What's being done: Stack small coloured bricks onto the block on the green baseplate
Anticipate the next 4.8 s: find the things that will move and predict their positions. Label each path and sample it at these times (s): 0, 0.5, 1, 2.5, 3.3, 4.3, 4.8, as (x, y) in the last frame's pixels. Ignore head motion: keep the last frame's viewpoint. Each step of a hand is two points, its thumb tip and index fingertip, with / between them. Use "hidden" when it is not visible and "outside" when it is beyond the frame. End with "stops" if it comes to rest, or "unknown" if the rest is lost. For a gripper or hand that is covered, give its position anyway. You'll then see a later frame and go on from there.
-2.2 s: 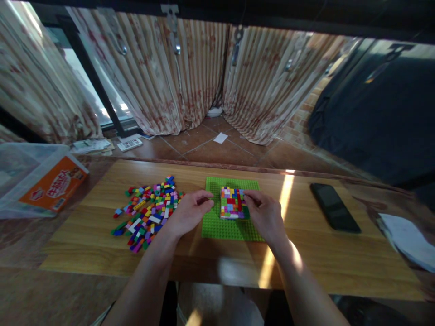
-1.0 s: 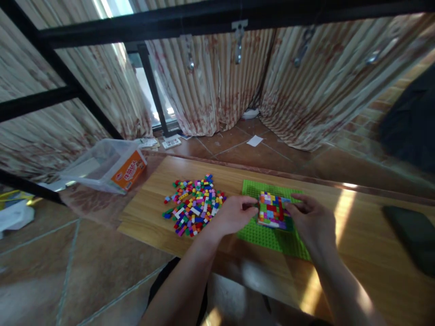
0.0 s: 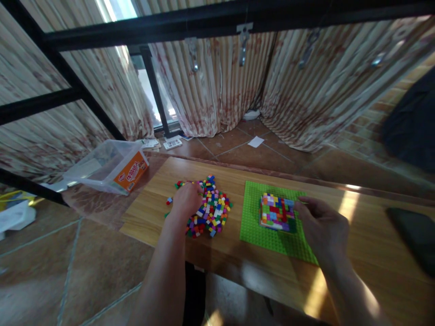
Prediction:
dark green brick: hidden (214, 187) (270, 206) (291, 212) (289, 219) (294, 221) (294, 221)
left hand: (198, 197)/(203, 195) (215, 193)/(215, 194) (270, 208)/(273, 205) (259, 208)/(263, 209) (260, 211)/(264, 210) (249, 209)/(255, 201) (188, 198)/(188, 195)
right hand: (297, 203)/(298, 201) (296, 201)/(293, 199) (273, 211)/(266, 207) (293, 206)/(287, 209) (292, 203)/(289, 209) (299, 204)/(298, 204) (298, 204)/(298, 204)

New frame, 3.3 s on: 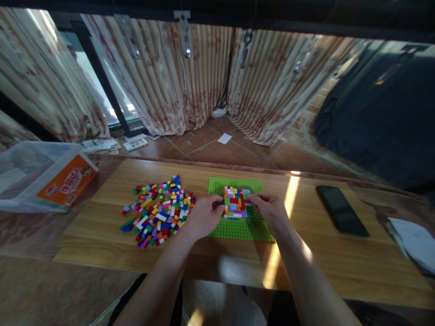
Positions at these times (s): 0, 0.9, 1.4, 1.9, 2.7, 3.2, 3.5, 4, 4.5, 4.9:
yellow brick: hidden hidden hidden hidden (231, 206) (258, 195) (254, 196) stops
left hand: (223, 207)/(228, 204) (213, 207)/(219, 197) (149, 204)/(150, 201) (169, 193)/(169, 196) (235, 205)/(234, 201) (220, 196)/(219, 194) (222, 198)/(220, 196) (221, 200)/(221, 198) (234, 211)/(236, 203) (232, 211)/(235, 203)
right hand: (250, 195)/(249, 200) (257, 195)/(257, 195) (256, 194)/(257, 194) (260, 190)/(259, 190) (230, 214)/(227, 199) (258, 199)/(256, 193) (254, 200)/(251, 193) stops

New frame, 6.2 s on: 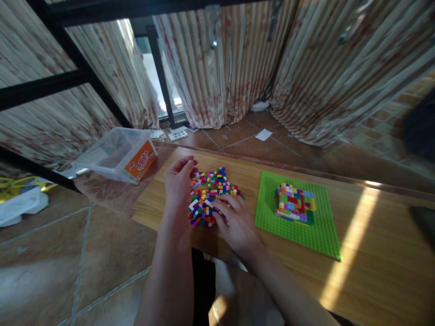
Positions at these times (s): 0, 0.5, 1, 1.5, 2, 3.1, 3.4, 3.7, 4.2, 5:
left hand: (195, 162)/(194, 159) (188, 162)/(187, 160) (200, 166)/(200, 165) (224, 189)/(230, 191) (227, 193)/(233, 188) (219, 183)/(220, 180) (207, 183)/(212, 185) (201, 177)/(206, 176) (195, 174)/(198, 173) (193, 174)/(196, 172)
right hand: (215, 212)/(210, 205) (215, 202)/(212, 197) (219, 202)/(217, 196) (224, 195)/(224, 184) (231, 189)/(229, 193) (231, 193)/(224, 191) (228, 197)/(221, 193) (216, 212)/(213, 211) (227, 202)/(222, 200) (212, 209)/(208, 207)

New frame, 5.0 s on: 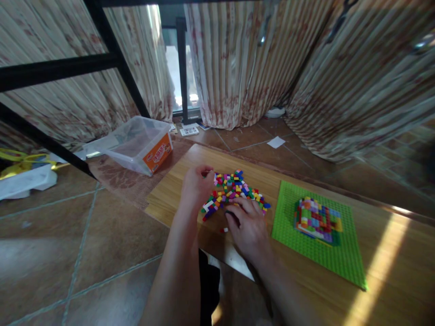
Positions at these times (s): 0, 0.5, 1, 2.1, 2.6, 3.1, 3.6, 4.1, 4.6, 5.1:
left hand: (212, 173)/(215, 172) (227, 193)/(236, 196) (212, 171)/(215, 169) (243, 194)/(247, 194) (254, 191)/(254, 193) (258, 196)/(257, 199) (244, 193)/(246, 196) (248, 191)/(252, 188) (245, 190)/(250, 186) (254, 196)/(257, 193)
right hand: (229, 213)/(225, 210) (253, 202)/(246, 198) (218, 215)/(207, 204) (241, 202)/(239, 190) (258, 191)/(254, 191) (259, 191)/(253, 197) (254, 196)/(248, 197) (249, 195)/(245, 201) (250, 198)/(246, 194) (255, 193)/(251, 193)

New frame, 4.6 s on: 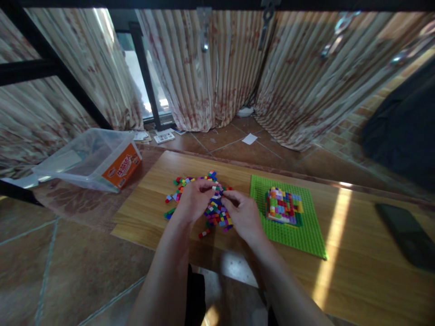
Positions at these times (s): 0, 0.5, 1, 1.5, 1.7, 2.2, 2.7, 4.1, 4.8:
long white brick: hidden (223, 201) (221, 201) hidden hidden hidden (231, 192) (235, 200) (235, 200)
left hand: (217, 192)/(221, 187) (224, 196)/(227, 193) (223, 196)/(225, 193) (218, 193)/(221, 190) (221, 194)/(224, 191) (213, 193)/(216, 187) (195, 177)/(199, 179) (190, 201)/(191, 199) (197, 197)/(195, 195)
right hand: (223, 198)/(219, 195) (223, 194)/(222, 194) (224, 194)/(221, 196) (223, 196)/(218, 195) (220, 197)/(215, 201) (223, 200)/(220, 196) (229, 195)/(225, 190) (235, 203)/(230, 198) (234, 204)/(230, 199)

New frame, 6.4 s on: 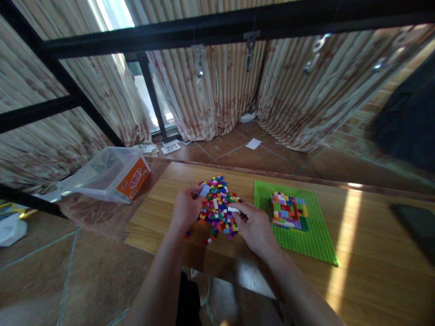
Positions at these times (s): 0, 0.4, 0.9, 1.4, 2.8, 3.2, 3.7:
long white brick: (234, 209) (237, 205) (243, 209) (287, 212) (297, 219) (297, 221) (291, 223)
light blue brick: (205, 190) (211, 188) (218, 187) (221, 189) (215, 190) stops
left hand: (203, 198)/(207, 192) (219, 198)/(219, 191) (233, 195)/(228, 191) (237, 194)/(227, 185) (229, 192)/(224, 191) stops
right hand: (235, 212)/(227, 207) (237, 210)/(231, 202) (247, 214)/(243, 206) (292, 217)/(285, 207) (303, 216)/(300, 215) (301, 215)/(298, 214) (311, 211)/(310, 207)

